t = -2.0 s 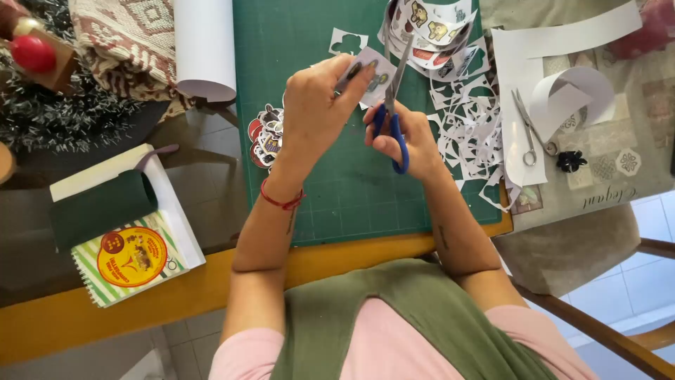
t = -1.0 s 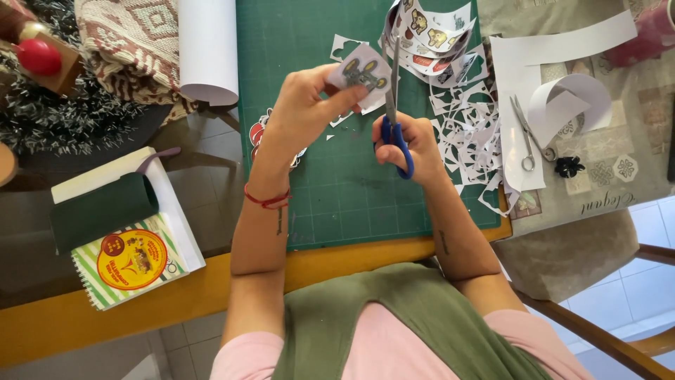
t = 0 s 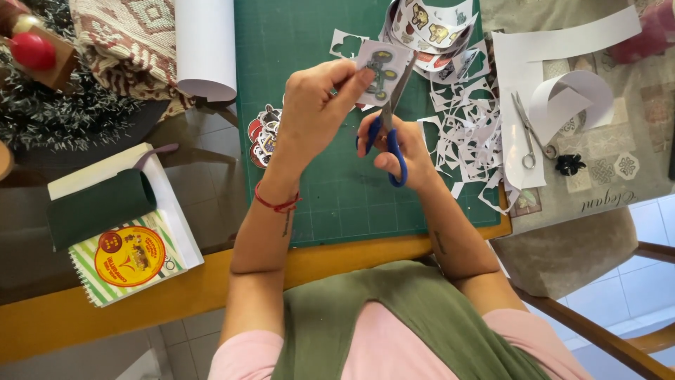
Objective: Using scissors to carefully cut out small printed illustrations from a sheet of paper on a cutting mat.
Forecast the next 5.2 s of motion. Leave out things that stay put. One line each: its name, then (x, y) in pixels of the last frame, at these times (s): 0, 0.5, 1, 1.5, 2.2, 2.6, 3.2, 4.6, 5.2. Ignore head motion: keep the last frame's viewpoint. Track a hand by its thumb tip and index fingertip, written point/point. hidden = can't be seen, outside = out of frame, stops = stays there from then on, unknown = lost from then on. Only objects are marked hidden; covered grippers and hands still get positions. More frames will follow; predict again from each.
blue-handled scissors: (387, 116) (380, 122) (381, 120) (393, 118) (405, 118) (404, 117) (404, 117) (426, 105) (449, 92)
paper piece with green tractor print: (381, 73) (373, 72) (374, 71) (387, 80) (391, 90) (400, 93) (397, 91) (373, 93) (391, 111)
left hand: (369, 73)/(349, 101) (362, 68)/(356, 94) (363, 69)/(358, 93) (380, 86)/(366, 107) (392, 102)/(375, 123) (406, 110)/(391, 133) (399, 107)/(382, 130) (374, 102)/(347, 114) (394, 124)/(377, 112)
right hand: (381, 162)/(361, 133) (372, 164)/(366, 150) (370, 164)/(365, 146) (389, 162)/(367, 134) (393, 170)/(375, 142) (399, 161)/(380, 136) (389, 160)/(377, 139) (418, 134)/(388, 118) (404, 99)/(425, 87)

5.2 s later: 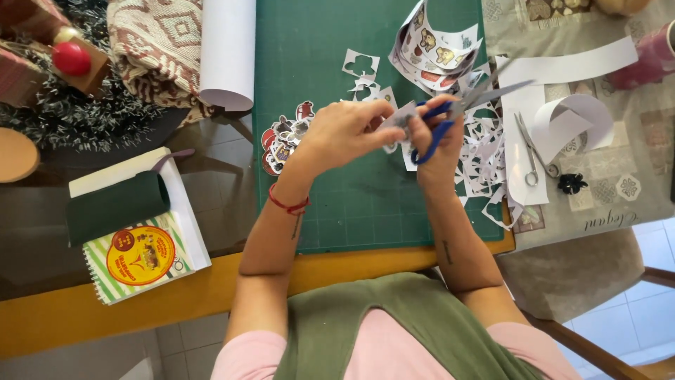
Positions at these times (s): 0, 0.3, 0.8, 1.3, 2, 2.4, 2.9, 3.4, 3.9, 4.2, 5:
blue-handled scissors: (454, 109) (437, 110) (394, 125) (404, 124) (396, 128) (388, 132) (384, 134) (401, 131) (412, 134) stops
paper piece with green tractor print: (399, 125) (390, 91) (383, 80) (399, 84) (384, 83) (375, 84) (371, 93) (392, 104) (411, 116) (404, 119) (397, 117)
left hand: (401, 137)/(385, 125) (391, 108)/(376, 113) (376, 91)/(366, 108) (394, 97)/(386, 109) (381, 95)/(369, 112) (370, 83)/(363, 104) (373, 88)/(367, 104) (389, 105)/(382, 119) (411, 123)/(390, 150) (407, 125)/(394, 152) (397, 126)/(378, 141)
right hand: (411, 114)/(431, 104) (395, 118)/(410, 104) (380, 161)/(368, 137) (391, 160)/(376, 136) (383, 164)/(377, 150) (376, 168)/(376, 157) (373, 174)/(372, 160) (393, 167)/(376, 149) (399, 168)/(380, 154) (403, 179)/(386, 162) (402, 173)/(387, 157)

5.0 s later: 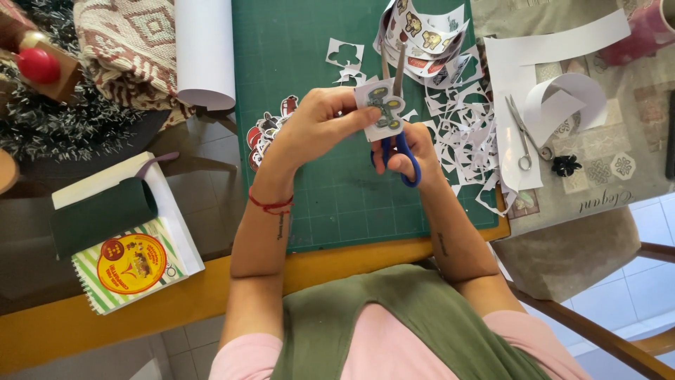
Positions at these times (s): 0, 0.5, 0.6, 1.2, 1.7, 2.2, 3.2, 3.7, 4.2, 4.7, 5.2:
blue-handled scissors: (394, 125) (388, 122) (387, 122) (380, 125) (376, 127) (379, 126) (384, 125) (382, 125) (377, 128) stops
paper piece with green tractor print: (381, 109) (365, 103) (361, 100) (348, 93) (337, 89) (342, 83) (362, 96) (350, 88) (353, 87) (358, 88) (353, 86)
left hand: (381, 119)/(363, 135) (360, 101)/(340, 119) (356, 96)/(344, 112) (341, 80)/(338, 98) (335, 71)/(336, 88) (344, 77)/(340, 88) (366, 98)/(353, 120) (359, 92)/(345, 115) (357, 88)/(333, 113) (361, 90)/(340, 113) (360, 90)/(348, 107)
right hand: (391, 166)/(376, 149) (377, 167)/(372, 152) (376, 166)/(370, 152) (372, 163)/(372, 154) (367, 168)/(370, 157) (366, 164)/(370, 156) (373, 166)/(368, 147) (371, 167)/(371, 153) (371, 173)/(362, 153) (373, 172)/(361, 151) (370, 174)/(365, 159)

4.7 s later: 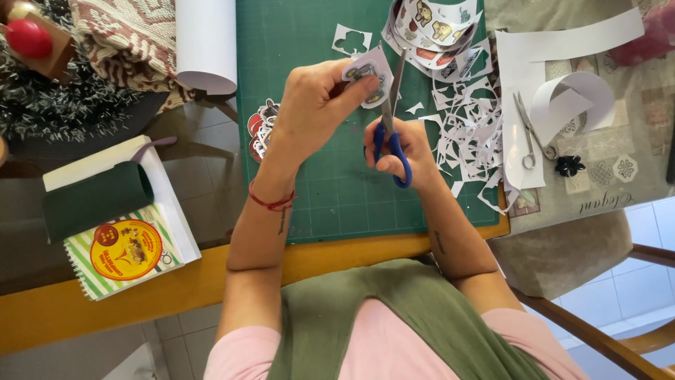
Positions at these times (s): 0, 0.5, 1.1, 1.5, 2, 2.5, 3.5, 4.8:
paper piece with green tractor print: (369, 77) (364, 74) (383, 87) (373, 80) (386, 85) (372, 78) (358, 75) (371, 85)
left hand: (372, 80)/(349, 103) (371, 79)/(357, 96) (389, 91)/(385, 103) (384, 83)/(359, 105) (396, 89)/(369, 110) (377, 82)/(374, 91) (364, 69)/(354, 84) (378, 86)/(361, 104)
right hand: (381, 165)/(367, 143) (377, 166)/(371, 151) (391, 160)/(373, 139) (382, 172)/(369, 148) (394, 167)/(370, 139) (385, 164)/(376, 147) (376, 171)/(374, 155) (384, 173)/(370, 152)

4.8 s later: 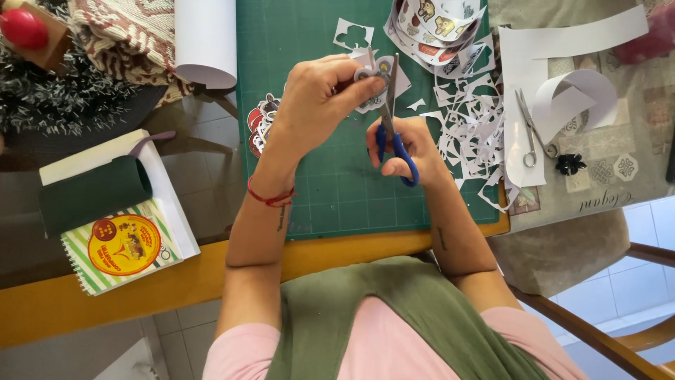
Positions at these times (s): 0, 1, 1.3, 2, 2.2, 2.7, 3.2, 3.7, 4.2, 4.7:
blue-handled scissors: (387, 120) (406, 118) (405, 115) (401, 115) (405, 115) (397, 115) (392, 116) (390, 118) (400, 115) (405, 114)
paper piece with green tractor print: (373, 81) (396, 87) (395, 84) (386, 89) (391, 90) (377, 81) (371, 77) (367, 77) (387, 89) (394, 90)
left hand: (381, 82)/(363, 100) (399, 86)/(374, 108) (398, 84)/(374, 105) (397, 88)/(374, 107) (398, 91)/(376, 109) (377, 77)/(366, 94) (373, 68)/(345, 96) (371, 66)/(351, 91) (389, 81)/(380, 97) (394, 81)/(385, 101)
right hand: (386, 171)/(371, 149) (399, 159)/(377, 139) (398, 158)/(379, 139) (387, 162)/(375, 139) (393, 160)/(378, 136) (390, 158)/(379, 141) (386, 161)/(379, 145) (381, 163)/(377, 146) (391, 159)/(374, 138) (396, 159)/(378, 136)

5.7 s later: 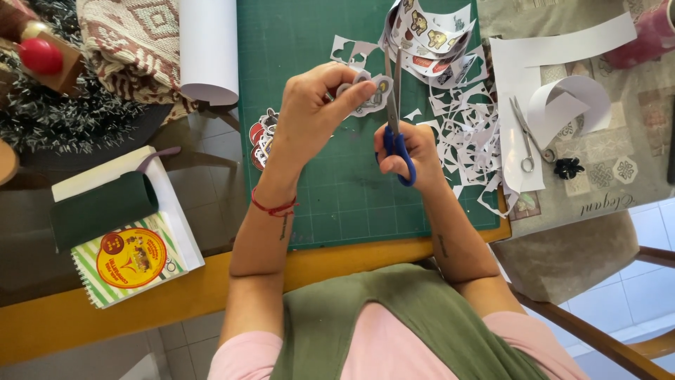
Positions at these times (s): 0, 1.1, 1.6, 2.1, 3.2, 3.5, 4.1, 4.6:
blue-handled scissors: (393, 125) (401, 96) (471, 83) (460, 83) (388, 116) (390, 119) (388, 122) (385, 123)
paper piece with green tractor print: (371, 93) (325, 65) (286, 120) stops
second paper piece with green vehicle print: hidden (371, 91) (371, 91) (376, 91) (366, 74) (368, 75) (362, 75) (360, 75)
left hand: (373, 85)/(362, 99) (323, 58)/(323, 65) (364, 116)/(354, 104) (371, 74)/(379, 72) (371, 74)/(377, 80) (371, 75)/(355, 102) (367, 76)/(362, 101) (365, 74)/(358, 101)
right hand: (384, 167)/(380, 151) (382, 107)/(384, 118) (478, 74)/(454, 78) (455, 79)/(438, 84) (375, 147)/(369, 136) (377, 151)/(371, 140) (376, 153)/(376, 148) (376, 162)/(377, 150)

